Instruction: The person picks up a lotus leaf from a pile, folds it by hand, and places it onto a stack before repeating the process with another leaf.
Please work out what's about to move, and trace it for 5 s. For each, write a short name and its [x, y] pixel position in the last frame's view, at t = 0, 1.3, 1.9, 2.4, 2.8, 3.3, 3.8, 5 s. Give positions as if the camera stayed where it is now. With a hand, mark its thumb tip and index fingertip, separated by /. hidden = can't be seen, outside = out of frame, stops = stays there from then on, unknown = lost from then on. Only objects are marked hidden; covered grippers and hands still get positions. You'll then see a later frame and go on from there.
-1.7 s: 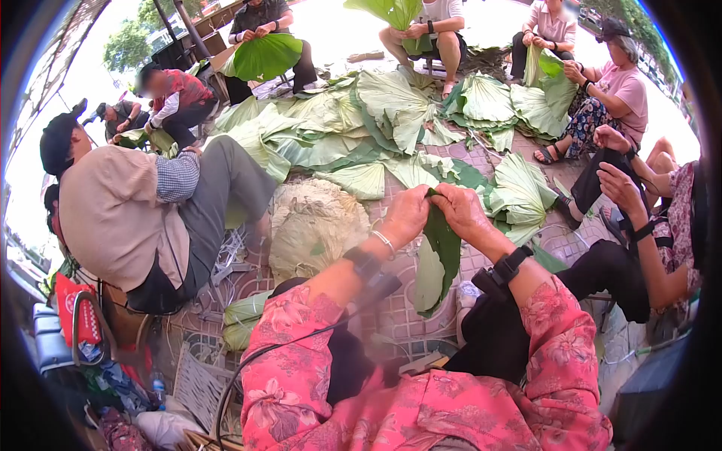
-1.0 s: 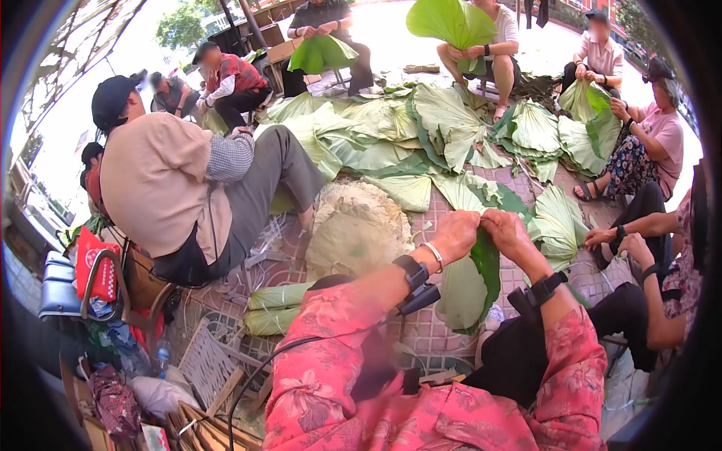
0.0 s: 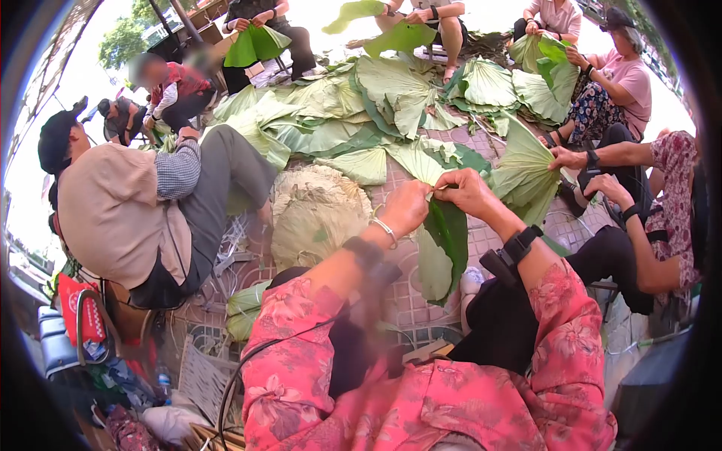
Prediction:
green lotus leaf: [442, 246] [443, 237] [444, 238] [448, 219] [459, 251] [455, 272] [454, 264] [451, 259]
left hand: [420, 200]/[429, 193] [423, 198]/[424, 192] [429, 198]/[431, 188] [458, 219]/[443, 205] [442, 239]/[446, 217] [438, 231]/[439, 228] [438, 229]/[441, 227] [428, 232]/[428, 230]
right hand: [438, 196]/[435, 192] [449, 194]/[441, 189] [448, 195]/[447, 191] [455, 202]/[453, 200] [445, 225]/[445, 220] stops

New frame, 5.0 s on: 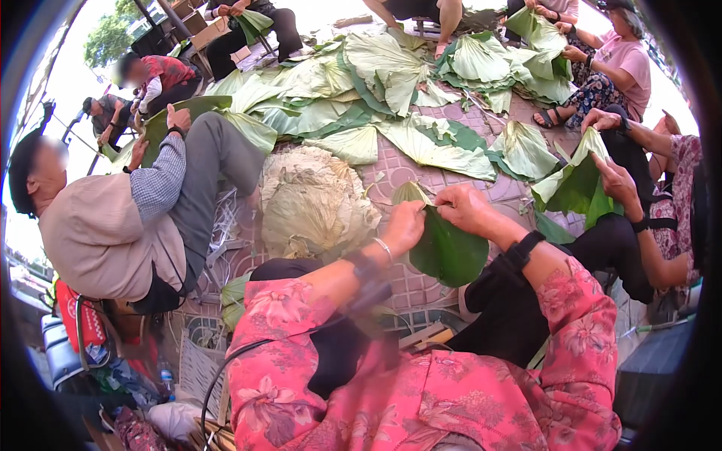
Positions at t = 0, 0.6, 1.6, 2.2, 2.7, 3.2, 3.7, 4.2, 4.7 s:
left hand: [421, 213]/[421, 212] [429, 217]/[430, 215] [435, 208]/[433, 209] [434, 207]/[432, 212] [436, 209]/[431, 214] [435, 211]/[432, 209] [431, 209]/[429, 200] [432, 207]/[429, 202] [433, 196]/[428, 191]
right hand: [442, 209]/[439, 207] [447, 210]/[442, 204] [444, 209]/[440, 200] [442, 204]/[442, 204] [442, 204]/[443, 206] [443, 204]/[444, 206] [444, 201]/[443, 201] [446, 194]/[442, 187] [438, 192]/[433, 184]

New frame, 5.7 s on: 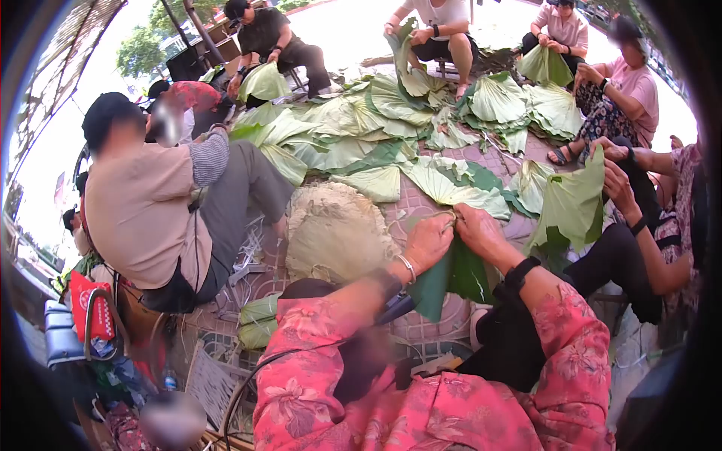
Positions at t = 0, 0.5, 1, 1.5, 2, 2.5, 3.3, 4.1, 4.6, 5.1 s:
green lotus leaf: [451, 268] [451, 229] [451, 230] [457, 234] [444, 233] [421, 239] [453, 259] [453, 255] [448, 263] [448, 257]
left hand: [450, 227]/[450, 221] [398, 186]/[397, 180] [387, 182]/[392, 172] [380, 175]/[401, 163] [396, 170]/[402, 165] [429, 197]/[429, 197] [443, 205]/[442, 204] [442, 219]/[439, 209] [442, 217]/[441, 213] [435, 223]/[434, 215]
right hand: [460, 217]/[459, 214] [480, 190]/[472, 183] [493, 193]/[487, 186] [495, 197]/[487, 193] [485, 210]/[480, 204] [443, 205]/[442, 199] [450, 205]/[452, 210] [449, 213]/[444, 210] [453, 221]/[450, 211] [452, 224]/[445, 217]

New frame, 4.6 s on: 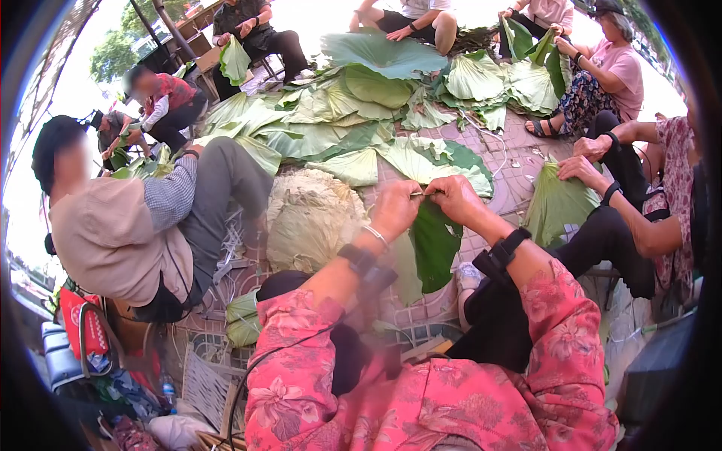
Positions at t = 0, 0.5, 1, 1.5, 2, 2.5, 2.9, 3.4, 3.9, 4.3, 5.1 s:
green lotus leaf: [430, 245] [429, 238] [430, 243] [434, 245] [433, 223] [436, 246] [432, 259] [432, 249] [428, 255] [436, 249] [439, 238]
left hand: [420, 197]/[419, 193] [413, 203]/[412, 195] [413, 206]/[414, 203] [420, 209]/[417, 200] [462, 244]/[430, 208] [416, 209]/[416, 204] [426, 214]/[422, 211] [421, 206]/[417, 202] [417, 214]/[418, 213] [424, 206]/[421, 209] [418, 206]/[416, 206]
right hand: [432, 201]/[428, 191] [431, 204]/[423, 197] [429, 213]/[425, 204] [431, 208]/[433, 205] [443, 203]/[440, 199] [434, 212]/[434, 209] [435, 217]/[433, 213] [437, 209]/[435, 206] [434, 219]/[443, 213] [438, 211]/[435, 209] [434, 205]/[434, 204]

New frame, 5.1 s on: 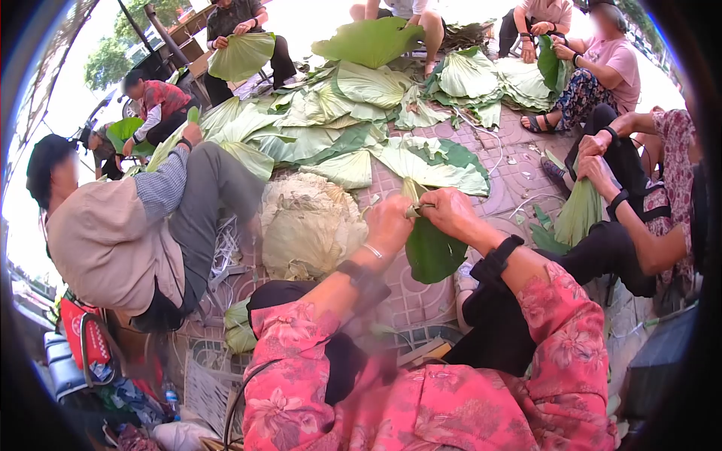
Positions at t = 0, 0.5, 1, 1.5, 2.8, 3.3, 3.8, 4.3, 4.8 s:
green lotus leaf: [432, 242] [432, 240] [442, 229] [437, 211] [440, 240] [442, 243] [442, 245] [440, 233] [439, 235]
left hand: [410, 210]/[408, 210] [411, 213]/[412, 202] [414, 203]/[418, 190] [420, 203]/[423, 191] [426, 213]/[431, 195] [426, 224]/[436, 206] [428, 233]/[438, 217] [431, 242]/[444, 225] [439, 205]/[414, 181]
right hand: [426, 209]/[426, 208] [427, 214]/[429, 197] [430, 204]/[434, 185] [441, 192]/[438, 180] [443, 191]/[436, 181] [439, 192]/[432, 186] [441, 191]/[431, 183] [437, 191]/[426, 181] [435, 187]/[429, 177]

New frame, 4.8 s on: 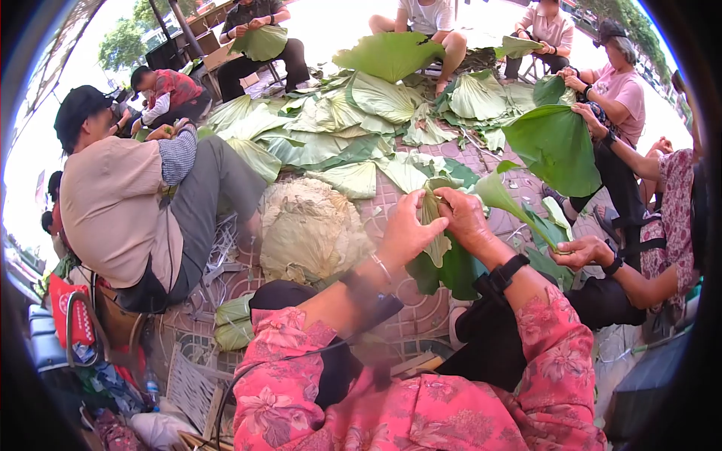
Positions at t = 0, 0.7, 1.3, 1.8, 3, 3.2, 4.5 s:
green lotus leaf: [443, 250] [444, 267] [437, 274] [438, 274] [446, 277] [441, 285] [482, 221]
left hand: [446, 221]/[424, 196] [430, 227]/[425, 203] [431, 214]/[433, 212] [428, 216]/[431, 213] [423, 231]/[423, 234] [427, 235]/[422, 237] [341, 195]/[339, 195]
right hand: [443, 204]/[438, 194] [434, 220]/[425, 202] [438, 212]/[438, 200] [437, 215]/[437, 203] [438, 230]/[439, 228] [439, 233]/[441, 232] [516, 180]/[518, 168]

